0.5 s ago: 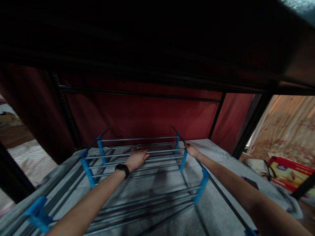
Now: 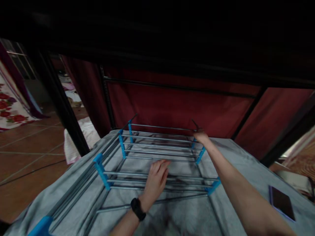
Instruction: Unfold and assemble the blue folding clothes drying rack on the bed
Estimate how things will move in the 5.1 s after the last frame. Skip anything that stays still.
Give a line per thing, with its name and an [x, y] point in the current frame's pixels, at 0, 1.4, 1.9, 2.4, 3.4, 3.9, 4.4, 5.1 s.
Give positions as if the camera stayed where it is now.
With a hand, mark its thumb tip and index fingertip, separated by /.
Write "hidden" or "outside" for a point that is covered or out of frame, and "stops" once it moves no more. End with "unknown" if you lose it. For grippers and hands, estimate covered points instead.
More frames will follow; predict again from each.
grey metal rod: [155, 202] [163, 201] [163, 188] [163, 183] [157, 175] [156, 182] [156, 182] [154, 209]

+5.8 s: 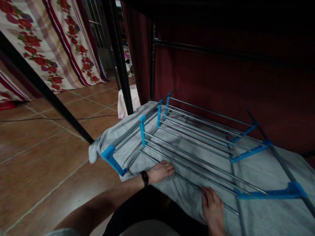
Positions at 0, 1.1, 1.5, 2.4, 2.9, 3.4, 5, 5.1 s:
metal rack with blue plastic connectors: [192, 151] [192, 151] [192, 151] [192, 151] [192, 151] [194, 144] [197, 146] [197, 146]
grey metal rod: [182, 178] [174, 171] [171, 168] [183, 171] [194, 164] [197, 161] stops
left hand: [169, 173]/[171, 174] [174, 175]/[181, 173] [180, 175]/[183, 174] [185, 178]/[194, 180] [213, 172]/[218, 168] [223, 168]/[228, 165] [230, 170]/[234, 166] [231, 171]/[235, 166]
right hand: [203, 197]/[201, 190] [221, 205]/[227, 198] [220, 201]/[220, 191] [244, 202]/[240, 191] outside outside/[287, 181] [308, 232]/outside [251, 200]/[260, 178]

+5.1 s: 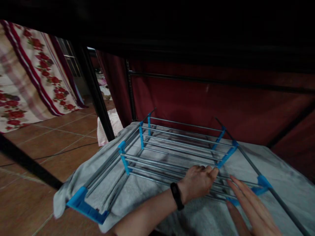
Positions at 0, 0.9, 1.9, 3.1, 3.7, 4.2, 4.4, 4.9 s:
left hand: [213, 181]/[215, 175] [124, 159]/[124, 147] unknown
right hand: [232, 209]/[232, 183] [214, 181]/[207, 177] [174, 167]/[160, 159] [167, 166]/[160, 160] [167, 166]/[160, 161] [166, 167]/[161, 158] [169, 167]/[168, 162] [170, 166]/[171, 168]

